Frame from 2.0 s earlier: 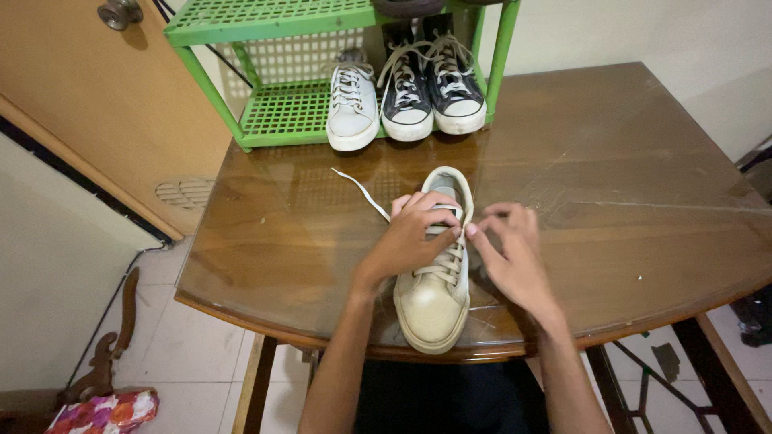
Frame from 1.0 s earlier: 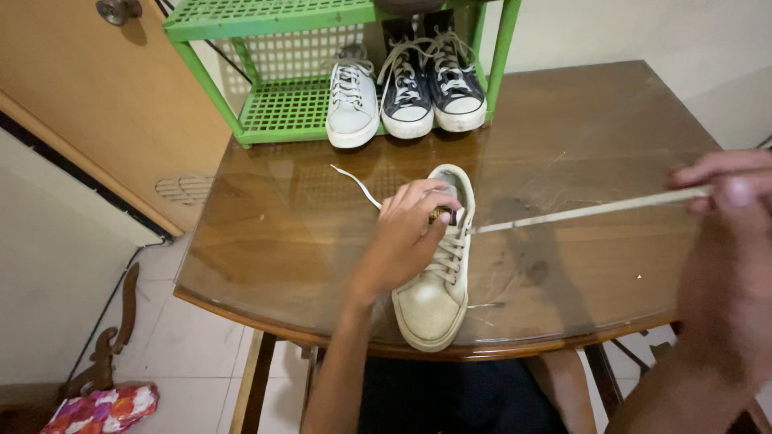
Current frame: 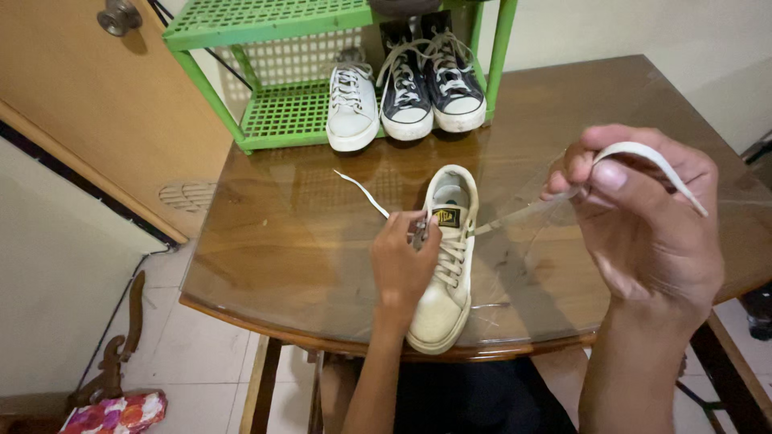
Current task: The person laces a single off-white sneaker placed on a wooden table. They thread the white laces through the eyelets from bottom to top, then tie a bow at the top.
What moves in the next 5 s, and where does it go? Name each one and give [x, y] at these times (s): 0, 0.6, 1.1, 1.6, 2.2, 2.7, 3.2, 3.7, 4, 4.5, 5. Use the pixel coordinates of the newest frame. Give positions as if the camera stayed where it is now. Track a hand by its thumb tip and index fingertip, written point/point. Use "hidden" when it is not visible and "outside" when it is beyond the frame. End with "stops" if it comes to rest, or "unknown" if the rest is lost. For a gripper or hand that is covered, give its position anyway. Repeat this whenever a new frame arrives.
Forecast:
white shoelace: [461, 239] [445, 243] [439, 230] [437, 231] [434, 231] [429, 235] [424, 235] [423, 230] [426, 237] [432, 235] [428, 230]
left hand: [435, 221]/[423, 217] [420, 222]/[414, 213] [418, 222]/[414, 216] [413, 222]/[410, 213] [412, 222]/[409, 212] [410, 220]/[406, 209] [408, 217]/[407, 211] [344, 190]/[347, 186] [393, 200]/[385, 192] [415, 213]/[412, 213] [377, 164]/[372, 168]
right hand: [604, 171]/[601, 149] [463, 186]/[464, 173] [437, 221]/[439, 210] [439, 219]/[445, 215] [436, 219]/[441, 213] [430, 219]/[435, 213] [426, 219]/[434, 215] [438, 213]/[442, 217] [445, 211]/[446, 214] [454, 206]/[449, 212] [470, 196]/[452, 207]

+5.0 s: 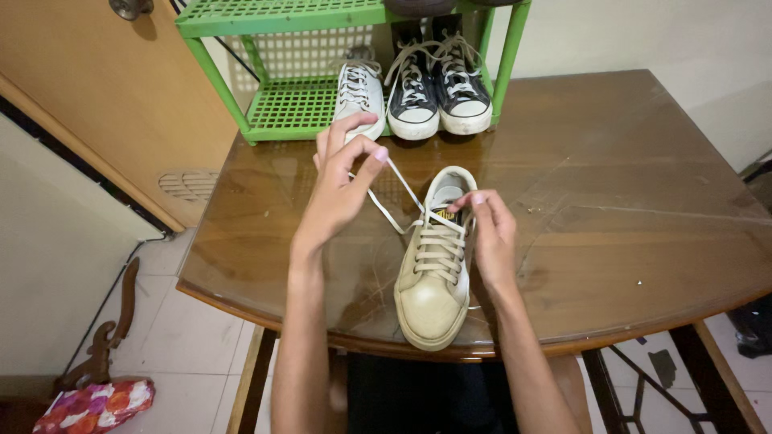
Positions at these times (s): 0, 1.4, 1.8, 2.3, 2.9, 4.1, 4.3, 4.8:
white shoelace: [433, 229] [436, 235] [435, 233] [430, 232] [431, 263] [423, 226] [425, 228] [437, 239]
left hand: [386, 161]/[380, 165] [418, 213]/[411, 205] [419, 222]/[414, 218] [391, 197]/[395, 207] [396, 266]/[407, 276] [464, 268]/[469, 251] [471, 262]/[477, 252] [430, 213]/[430, 209]
right hand: [476, 197]/[458, 207] [452, 236]/[456, 222] [455, 227]/[459, 220] [447, 227]/[452, 222] [431, 254]/[429, 235] [484, 261]/[477, 252] [485, 256]/[479, 240] [473, 206]/[477, 202]

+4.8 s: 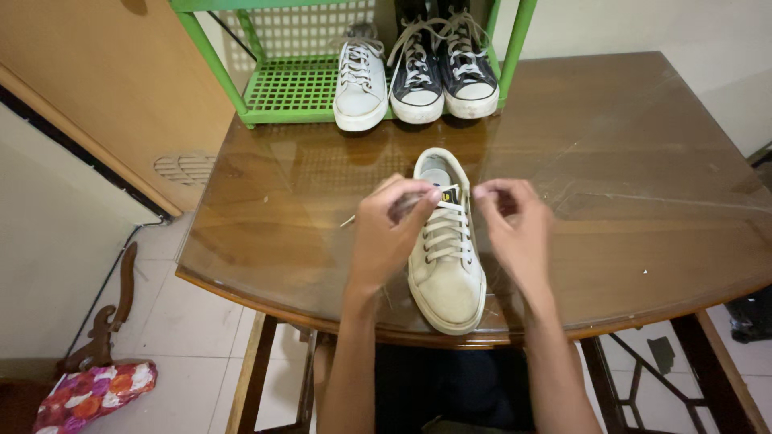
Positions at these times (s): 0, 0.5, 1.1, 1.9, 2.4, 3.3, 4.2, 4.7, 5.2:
white shoelace: [444, 223] [442, 223] [448, 227] [453, 219] [456, 218] [476, 212] [462, 222] [458, 225] [455, 222]
left hand: [436, 196]/[437, 192] [446, 203]/[445, 195] [458, 201]/[453, 192] [454, 197]/[447, 197] [454, 190]/[450, 200] [488, 215]/[457, 173] [424, 186]/[417, 186] [433, 215]/[433, 199] [432, 186]/[427, 182]
right hand: [480, 189]/[484, 185] [456, 209]/[472, 195] [476, 199]/[476, 195] [538, 179]/[534, 184] [561, 178]/[554, 187] [672, 159]/[648, 177] [660, 187]/[676, 177] [567, 206]/[566, 202] [487, 214]/[485, 213]

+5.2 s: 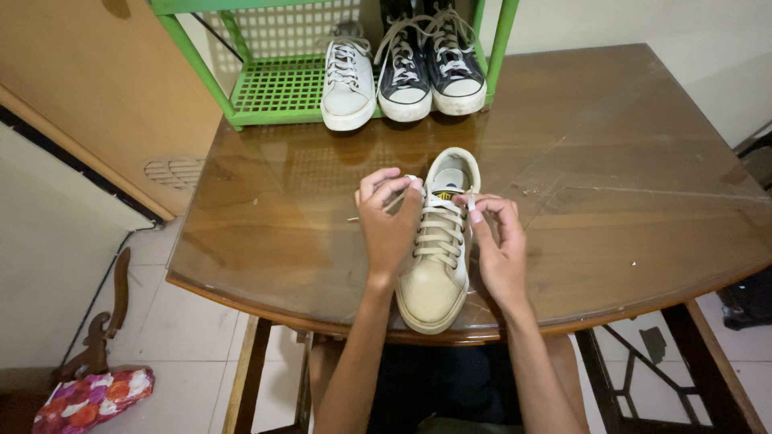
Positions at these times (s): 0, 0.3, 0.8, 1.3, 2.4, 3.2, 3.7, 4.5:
white shoelace: [442, 221] [439, 218] [438, 211] [445, 202] [446, 203] [444, 192] stops
left hand: [418, 185]/[413, 181] [416, 181]/[417, 173] [452, 141]/[450, 131] [437, 142]/[445, 142] [438, 169]/[445, 157] [393, 130]/[396, 110] [338, 120]/[329, 109] [417, 163]/[426, 155]
right hand: [473, 211]/[471, 211] [473, 203]/[471, 203] [451, 171]/[451, 160] [444, 169]/[435, 164] [454, 166]/[451, 154] [458, 159]/[457, 153] [488, 132]/[475, 140] [475, 148]/[468, 173]

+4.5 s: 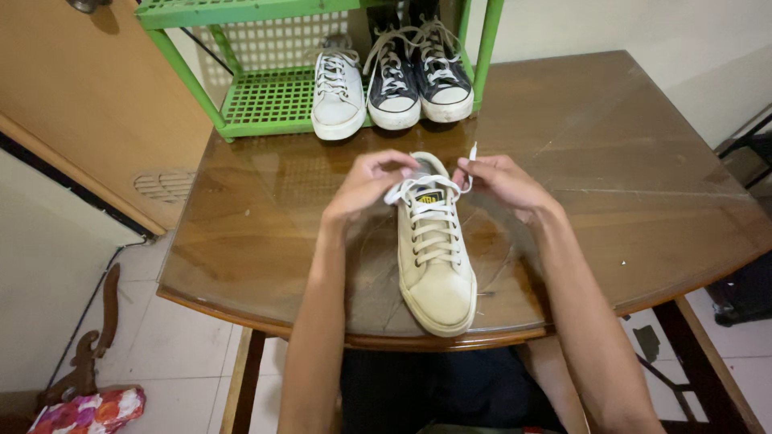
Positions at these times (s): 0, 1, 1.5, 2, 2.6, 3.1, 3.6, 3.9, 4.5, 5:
left hand: [407, 177]/[416, 168] [401, 185]/[406, 186] [395, 202]/[389, 210] [407, 186]/[400, 206] [396, 198]/[382, 212] [405, 209]/[407, 220] [413, 185]/[425, 184] [415, 186]/[428, 179] [394, 179]/[411, 186] [407, 208]/[415, 194]
right hand: [463, 160]/[457, 184] [453, 175]/[446, 177] [474, 188]/[476, 199] [461, 189]/[461, 185] [466, 207]/[474, 215] [455, 180]/[458, 185] [438, 187]/[441, 191] [436, 191]/[440, 192] [448, 174]/[453, 183] [452, 197]/[445, 184]

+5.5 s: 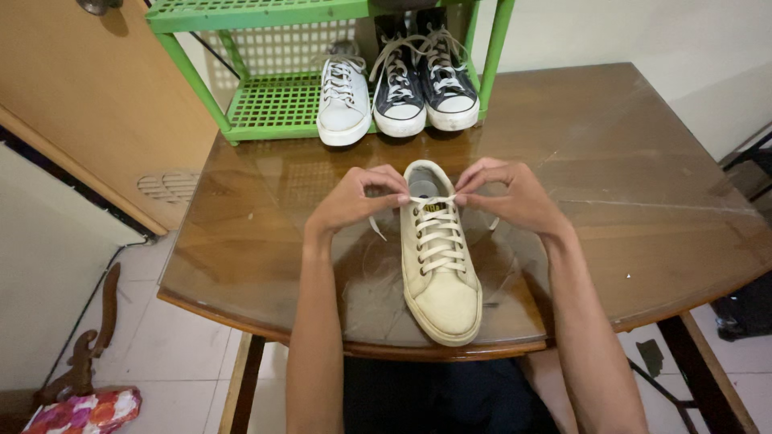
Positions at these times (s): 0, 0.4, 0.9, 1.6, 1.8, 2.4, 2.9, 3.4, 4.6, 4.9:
white shoelace: [435, 218] [435, 223] [435, 229] [438, 232] [439, 232] [438, 228] [437, 232] stops
left hand: [404, 204]/[408, 199] [393, 227]/[391, 216] [428, 279]/[423, 261] [426, 268]/[422, 262] [429, 269]/[426, 261] [424, 271]/[422, 263] [415, 265]/[412, 255] [420, 268]/[414, 258] [417, 260]/[414, 252] [419, 262]/[415, 253]
right hand: [460, 203]/[456, 199] [466, 247]/[465, 235] [456, 275]/[456, 259] [462, 272]/[465, 263] [462, 268]/[465, 260] [465, 268]/[465, 265] [460, 266]/[462, 254] [459, 263]/[461, 251] stops

